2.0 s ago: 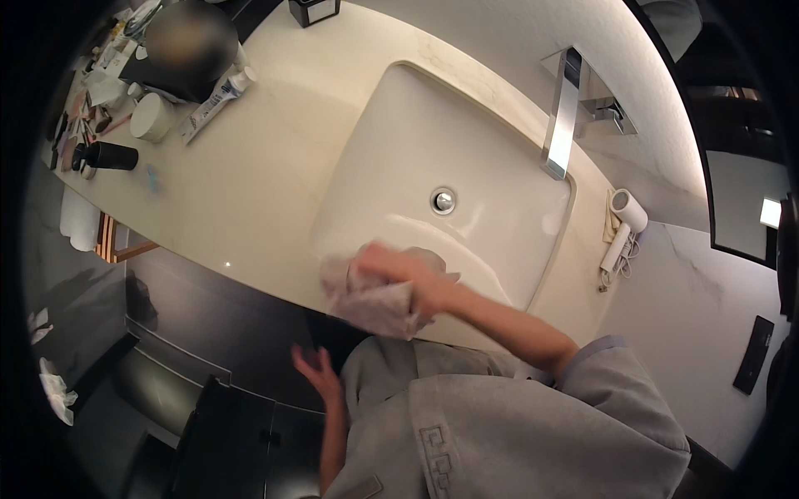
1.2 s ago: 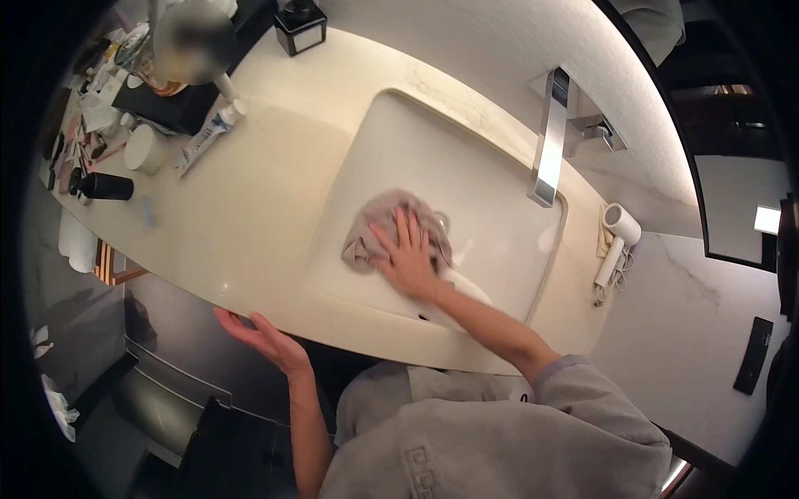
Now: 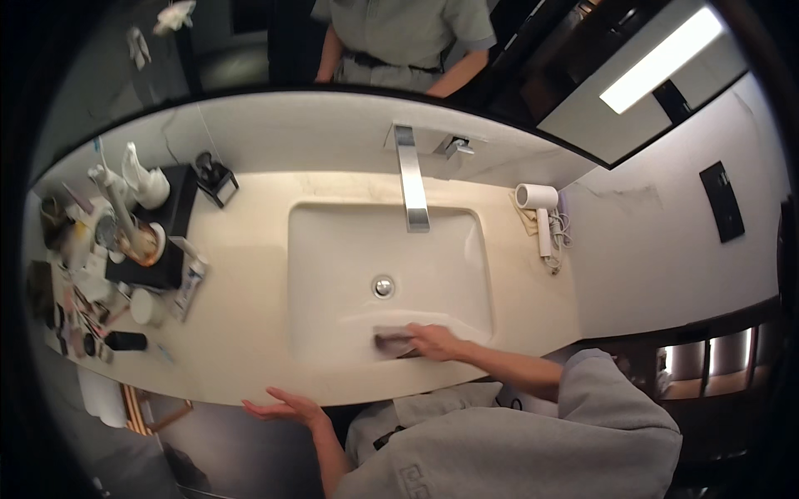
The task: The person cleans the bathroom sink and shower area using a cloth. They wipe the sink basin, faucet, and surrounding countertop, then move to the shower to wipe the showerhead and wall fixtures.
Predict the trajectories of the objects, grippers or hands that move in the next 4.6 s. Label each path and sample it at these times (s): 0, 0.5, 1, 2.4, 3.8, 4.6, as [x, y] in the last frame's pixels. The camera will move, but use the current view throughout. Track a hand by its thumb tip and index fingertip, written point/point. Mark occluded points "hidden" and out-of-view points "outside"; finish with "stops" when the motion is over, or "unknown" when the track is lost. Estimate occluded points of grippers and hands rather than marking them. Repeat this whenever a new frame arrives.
pinkish-gray cleaning cloth: [397, 341] [427, 181] [417, 235] [260, 374] outside hidden
left hand: [268, 387]/[245, 400] [250, 428]/[233, 443] [235, 407]/[214, 422] [240, 455]/[232, 451] outside unknown
right hand: [422, 339]/[416, 330] [415, 177]/[418, 155] [403, 247]/[419, 224] [290, 348]/[284, 344] unknown

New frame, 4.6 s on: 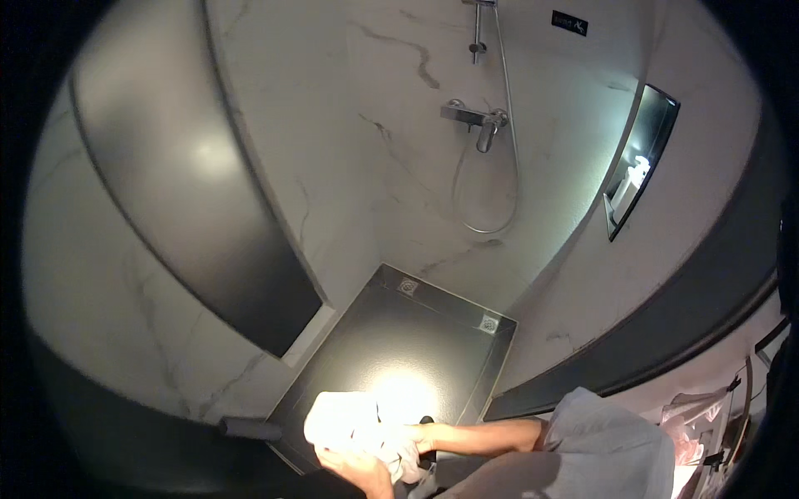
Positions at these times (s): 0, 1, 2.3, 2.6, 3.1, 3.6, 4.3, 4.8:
pinkish-gray cleaning cloth: [360, 430] [442, 123] [445, 97] [460, 112] [493, 115] [503, 133] [420, 161] [441, 141]
left hand: [350, 439]/[336, 431] [460, 179]/[464, 167] [395, 105]/[399, 109] [445, 107]/[448, 111] [469, 109]/[469, 95] [492, 132]/[490, 125] [411, 150]/[415, 150] [429, 147]/[436, 138]
right hand: [380, 412]/[363, 420] [441, 132]/[432, 120] [464, 101]/[472, 92] [453, 114]/[471, 125] [496, 116]/[509, 129] [498, 126]/[506, 129] [431, 169]/[436, 162] [438, 147]/[457, 136]

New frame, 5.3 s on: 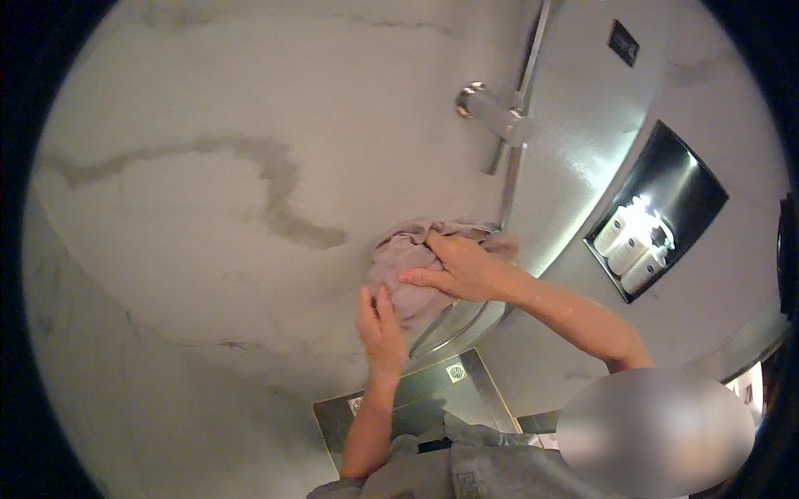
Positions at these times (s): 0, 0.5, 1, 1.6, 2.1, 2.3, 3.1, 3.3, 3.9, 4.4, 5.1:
pinkish-gray cleaning cloth: [418, 264] [497, 261] [528, 300] [524, 351] outside outside [652, 27] [731, 77] [443, 190] [520, 420] [615, 452]
left hand: [382, 293]/[387, 302] [475, 268]/[466, 268] [494, 328]/[495, 305] [481, 418]/[487, 382] [408, 361]/[418, 355] [393, 346]/[402, 340] [327, 368]/[334, 360] [328, 363]/[332, 354] [373, 383]/[379, 376] [522, 422]/[524, 412] [620, 257]/[621, 228]
right hand: [409, 284]/[423, 247] [502, 243]/[495, 243] [524, 329]/[539, 297] [531, 376]/[548, 337] unknown

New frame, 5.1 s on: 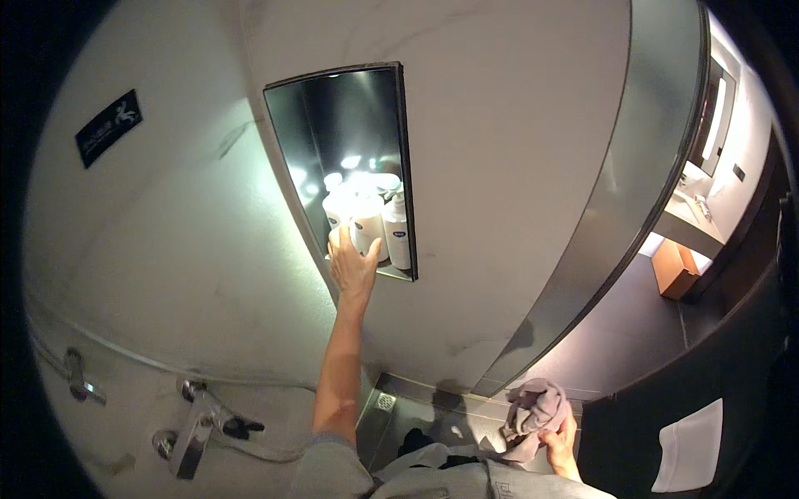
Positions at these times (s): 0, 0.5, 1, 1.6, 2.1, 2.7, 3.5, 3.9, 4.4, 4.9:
pinkish-gray cleaning cloth: [534, 418] [560, 302] [613, 357] [664, 364] [676, 371] [667, 330] [626, 288] [684, 246] [675, 200] [662, 199]
dark glass shower door: [687, 399] [687, 399] [687, 399] [748, 404] hidden [726, 412] [731, 366] hidden hidden hidden
left hand: [373, 240]/[346, 216] [512, 357]/[521, 336] [612, 361]/[629, 353] [671, 350]/[668, 350] [684, 357]/[677, 359] [674, 321]/[665, 318] [632, 274]/[628, 280] [687, 237]/[683, 237] [669, 190]/[669, 189] [643, 181]/[630, 168]
right hand: [541, 433]/[548, 400] [568, 343]/[600, 308] [709, 457]/[723, 454] [700, 480]/[694, 490] outside [692, 460]/[683, 460] [682, 337]/[676, 345] [690, 303]/[684, 310] [675, 200]/[679, 194] [642, 183]/[639, 174]

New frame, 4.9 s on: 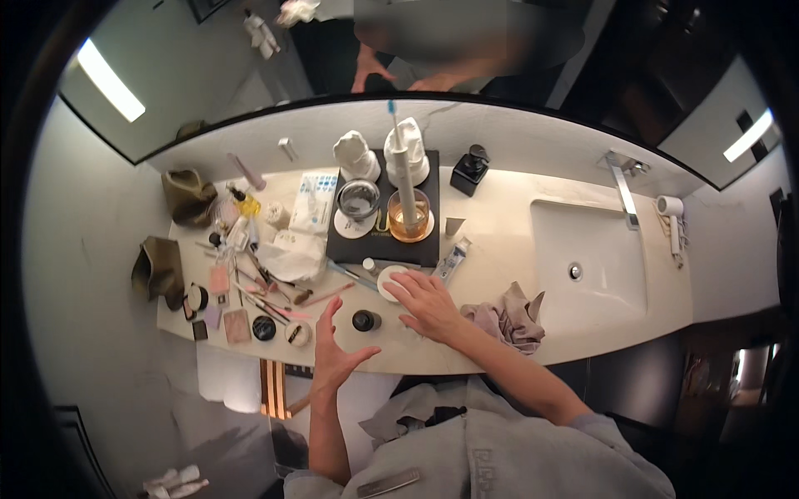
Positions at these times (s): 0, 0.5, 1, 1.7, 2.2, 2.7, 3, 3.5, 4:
round white jar: [393, 283] [433, 290] [444, 288] [436, 289] [436, 289] [436, 289] [436, 289] [436, 289] [462, 295]
black cylindrical bottle: [365, 321] [365, 321] [355, 321] [341, 313] [341, 313] [348, 321] [316, 309] stops
small white-capped bottle: [370, 266] [370, 266] [370, 266] [370, 266] [375, 264] [373, 282] [343, 297] [335, 294] [333, 295]
light blue cosmetic pen: [353, 277] [353, 277] [353, 277] [353, 277] [353, 277] [350, 275] [333, 287] stops
thin white square pad: hidden hidden hidden [321, 316] [308, 345] [330, 332] [305, 318] [281, 338] [405, 326]
left hand: [377, 350]/[336, 298] [359, 335]/[336, 285] [366, 329]/[358, 306] [358, 353]/[312, 296] [336, 337]/[322, 332] [358, 328]/[336, 317] [330, 315]/[307, 300] [317, 330]/[291, 319] [407, 335]/[407, 311]
right hand: [405, 312]/[394, 288] [432, 304]/[415, 290] [418, 277]/[420, 272] [347, 329]/[351, 321] [376, 273]/[379, 258] [370, 291]/[373, 278] [340, 303]/[342, 289] [338, 306]/[337, 282] [452, 311]/[445, 290]

